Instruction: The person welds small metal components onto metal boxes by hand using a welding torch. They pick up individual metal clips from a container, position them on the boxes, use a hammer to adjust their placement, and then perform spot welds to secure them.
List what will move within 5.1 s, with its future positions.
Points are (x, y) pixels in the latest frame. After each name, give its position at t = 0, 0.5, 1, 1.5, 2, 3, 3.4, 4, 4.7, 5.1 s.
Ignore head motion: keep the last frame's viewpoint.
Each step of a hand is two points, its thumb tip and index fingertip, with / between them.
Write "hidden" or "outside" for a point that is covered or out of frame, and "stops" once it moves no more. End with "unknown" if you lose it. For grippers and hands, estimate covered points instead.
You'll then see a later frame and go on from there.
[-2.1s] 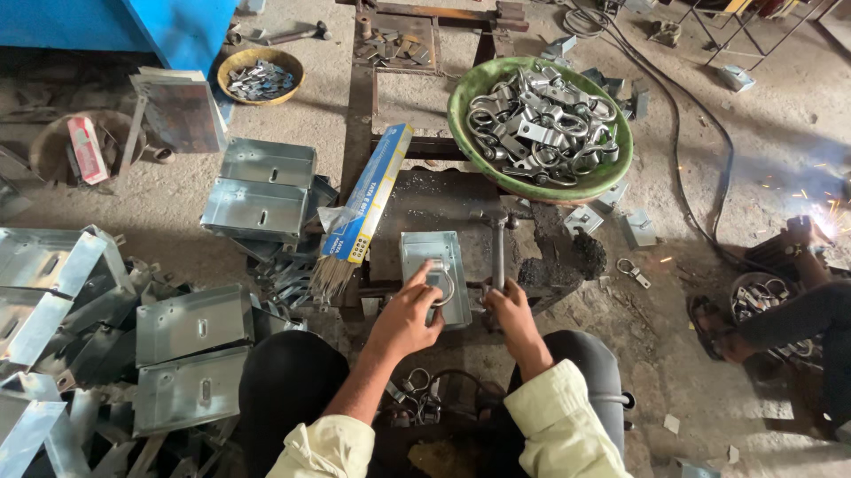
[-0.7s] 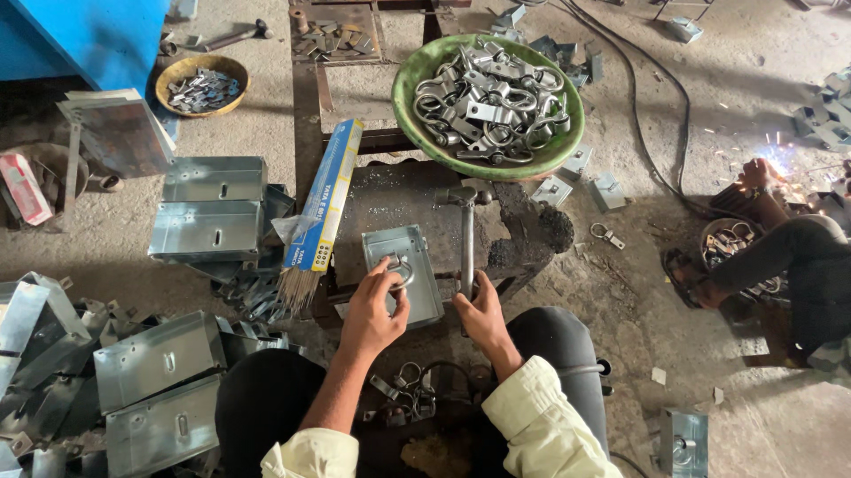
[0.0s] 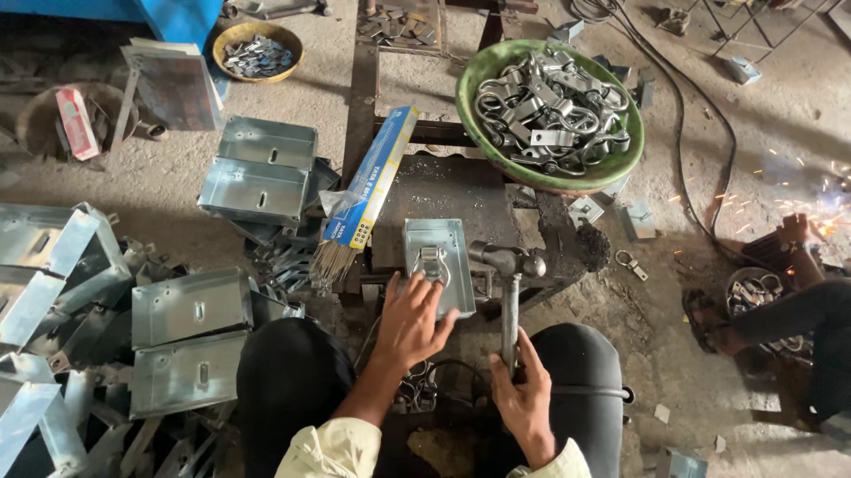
galvanized metal box: (437, 266) (440, 270) (445, 271) (455, 277) (454, 272) (451, 269) (453, 266) (437, 208) (437, 208) (417, 216)
metal ring with clip: (432, 267) (443, 276) (451, 283) (459, 284) (458, 278) (448, 282) (447, 277) hidden hidden hidden
ball-peen hammer: (511, 303) (509, 317) (634, 356) (695, 376) (489, 292) (543, 269) (541, 274) (516, 254) (496, 258) (494, 241)
left hand: (450, 312)/(439, 284) (446, 325)/(449, 307) (442, 324)/(453, 314) (461, 337)/(463, 306) (458, 332)/(463, 304) (455, 329)/(456, 315) (467, 312)/(454, 300) (449, 162)/(430, 183) (445, 165)/(428, 185) (401, 237)/(408, 235)
right hand: (495, 358)/(513, 325) (498, 369)/(514, 337) (561, 391)/(581, 359) (546, 398)/(563, 366) (505, 351)/(506, 319) (532, 335)/(542, 299) (532, 338)/(540, 306) (510, 323)/(527, 289) (497, 285)/(504, 259) (500, 275)/(502, 246)

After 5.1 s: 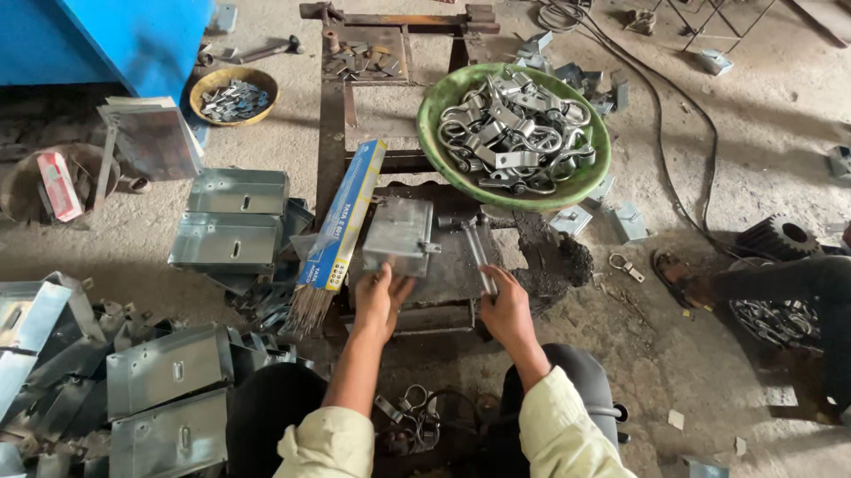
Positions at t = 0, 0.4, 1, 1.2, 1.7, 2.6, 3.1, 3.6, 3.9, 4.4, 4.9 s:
galvanized metal box: (400, 236) (416, 237) (412, 252) stops
red and black welding electrode holder: (621, 416) (621, 416) (659, 371) (650, 286) (456, 277) (437, 276) (435, 276) (436, 278) (437, 276) (436, 278) (467, 270)
left hand: (385, 260)/(394, 257) (389, 261)/(391, 253) (412, 236)/(411, 232) stops
right hand: (487, 289)/(486, 260) (665, 356)/(679, 340) (682, 381)/(661, 355) (676, 308)/(649, 281) (445, 302)/(467, 283) (409, 308)/(447, 286) (407, 305)/(445, 284) (409, 306)/(446, 285) (410, 306)/(446, 284) (409, 305)/(445, 282) (441, 296)/(474, 281)

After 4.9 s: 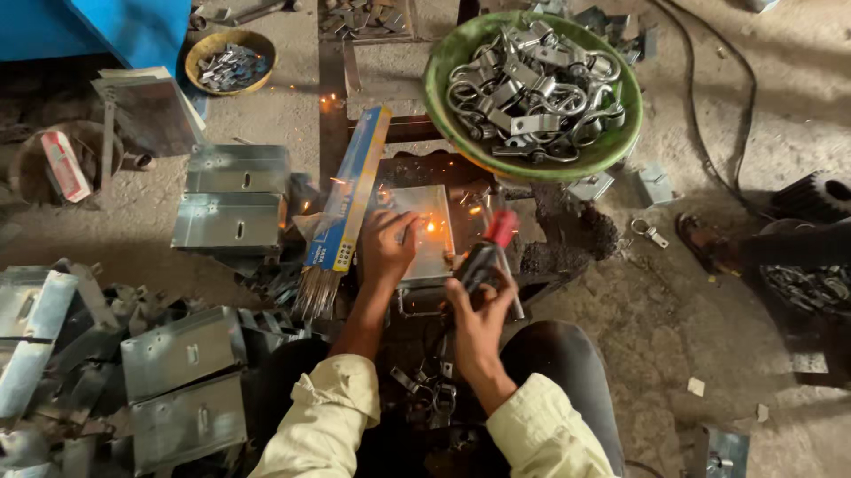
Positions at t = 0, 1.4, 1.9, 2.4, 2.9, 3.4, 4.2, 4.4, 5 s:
galvanized metal box: (416, 235) (411, 208) (429, 281) (434, 282) (424, 278) (432, 274) (437, 287) (439, 283) (409, 217)
metal ring with clip: hidden hidden (425, 256) (435, 281) (416, 293) (422, 290) (431, 302) (433, 295) hidden
ball-peen hammer: (505, 266) (505, 266) (505, 266) (505, 266) (505, 266) (505, 266) (503, 246) (501, 238) (498, 299)
red and black welding electrode holder: (480, 258) (649, 404) stops
left hand: (414, 223)/(415, 216) (441, 264)/(365, 242) (364, 325)/(432, 310) (376, 332)/(451, 316) (376, 328)/(449, 322) (382, 317)/(453, 325) (409, 338)/(396, 338) (464, 350)/(437, 312) (422, 171)/(409, 180)
right hand: (452, 285)/(487, 266) (670, 414)/(665, 397) (487, 351)/(509, 311) (457, 298)/(466, 264) (597, 328)/(624, 312) (691, 415)/(680, 437) (485, 294)/(496, 281) (504, 286)/(518, 274) (479, 328)/(481, 323)

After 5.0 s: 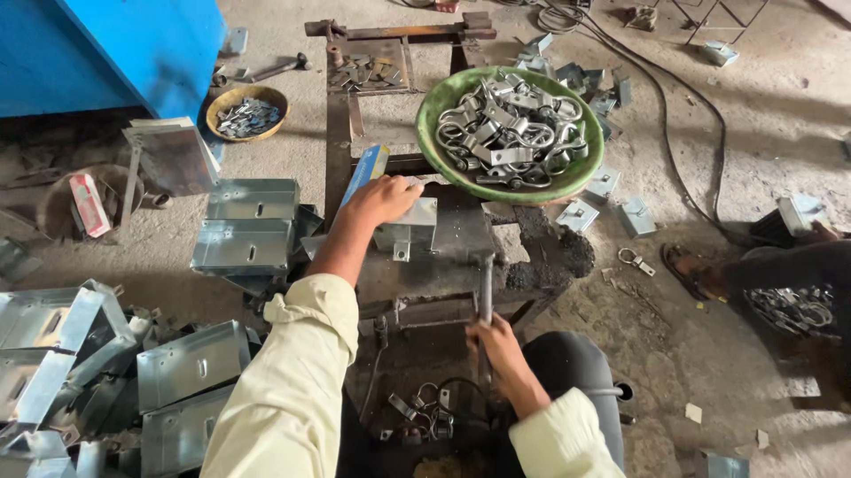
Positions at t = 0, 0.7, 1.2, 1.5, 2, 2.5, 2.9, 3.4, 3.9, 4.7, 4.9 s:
galvanized metal box: (407, 226) (432, 242) (434, 240) (437, 242) (421, 264) (421, 282) (428, 287) (437, 300) (423, 292) (421, 286) (422, 285)
metal ring with clip: hidden hidden hidden hidden hidden (417, 297) (426, 303) (433, 285) (417, 279) (420, 303) (422, 303)
ball-peen hammer: (485, 295) (471, 279) (466, 271) (451, 283) (496, 263) (483, 259) stops
left hand: (417, 184)/(407, 193) (455, 187)/(442, 193) (455, 193)/(442, 202) (452, 189)/(439, 200) (449, 273)/(432, 276) (431, 323)/(428, 317) (420, 341)/(416, 304) (424, 263)/(410, 227) (406, 259)/(391, 233) (443, 340)/(428, 316) (425, 337)/(431, 317)
right hand: (470, 325)/(472, 321) (481, 325)/(493, 289) (480, 319)/(481, 280) (469, 321)/(468, 285) (488, 289)/(505, 259) (450, 330)/(454, 309) (455, 330)/(463, 313) (462, 336)/(470, 319) (450, 327)/(457, 312) (449, 324)/(457, 309) (455, 320)/(464, 305)

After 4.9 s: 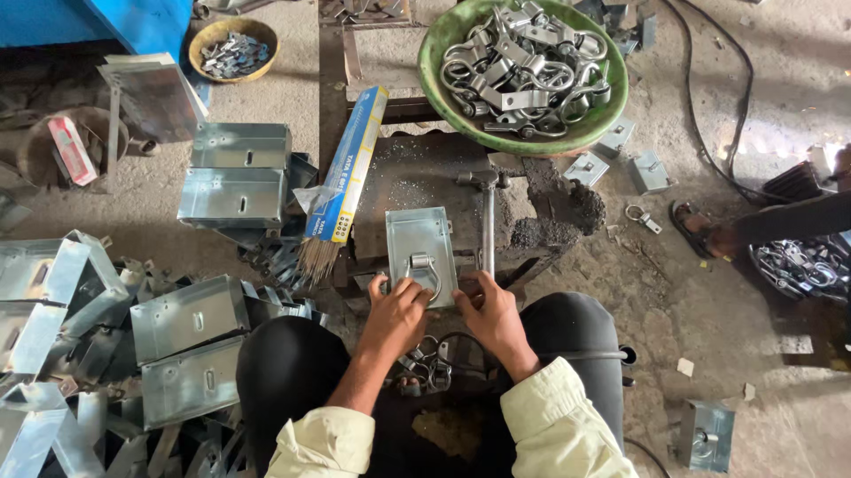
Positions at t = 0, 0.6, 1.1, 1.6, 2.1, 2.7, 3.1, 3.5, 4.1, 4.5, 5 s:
galvanized metal box: (422, 256) (419, 225) (416, 221) (426, 211) stops
red and black welding electrode holder: (628, 357) (628, 357) (626, 354) (596, 227) (464, 231) (449, 232) (449, 234) (449, 236) (443, 235) (434, 227) (405, 235)
left hand: (425, 310)/(431, 290) (358, 208)/(348, 197) (393, 275)/(364, 196) (401, 252)/(374, 184) (369, 266)/(346, 225) (320, 256)/(311, 245) (319, 257)/(312, 248) (321, 258)/(316, 248) (329, 256)/(326, 251) (325, 255)/(322, 248) (320, 256)/(318, 250)
right hand: (455, 294)/(464, 278) (658, 367)/(645, 399) (641, 346)/(601, 344) (631, 253)/(600, 216) (433, 265)/(477, 227) (415, 265)/(452, 225) (415, 267)/(449, 228) (415, 266)/(448, 227) (415, 264)/(444, 226) (418, 270)/(444, 226) (426, 264)/(426, 241)

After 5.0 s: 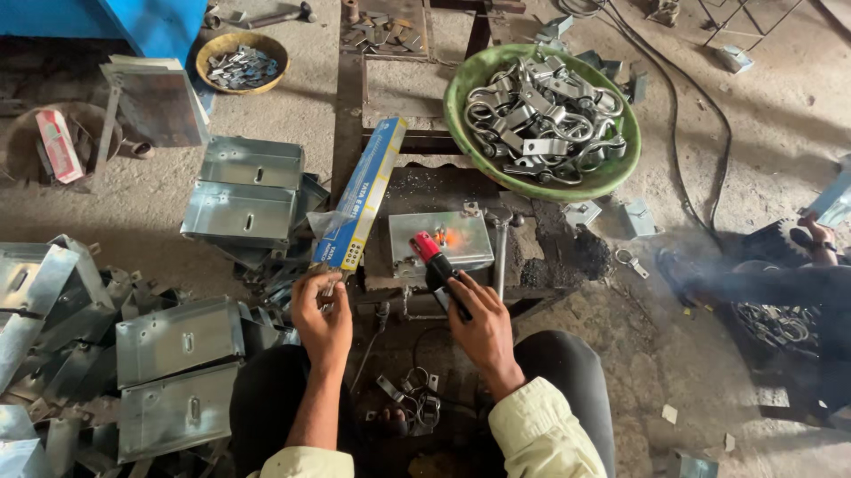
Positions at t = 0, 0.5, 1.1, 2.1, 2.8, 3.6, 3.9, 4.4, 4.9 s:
galvanized metal box: (440, 240) (440, 240) (440, 240) (440, 240) (442, 232) (664, 317) (709, 421) (704, 371) hidden
red and black welding electrode holder: (440, 272) (436, 277) (445, 277) (450, 275) (676, 365) (694, 395) (706, 413) (706, 413) hidden
left hand: (340, 285)/(338, 278) (341, 286)/(338, 281) (343, 287)/(342, 281) (341, 285)/(340, 280) (401, 277)/(374, 209) (628, 396)/(600, 357) (569, 393)/(556, 347) (242, 347)/(223, 333) (211, 398)/(187, 384)
right hand: (449, 300)/(452, 277) (454, 297)/(456, 275) (455, 297)/(461, 279) (457, 297)/(460, 279) (680, 369)/(657, 352) (609, 402)/(614, 387) (737, 406)/(729, 397) (704, 318)/(705, 329) (635, 256)/(620, 261)

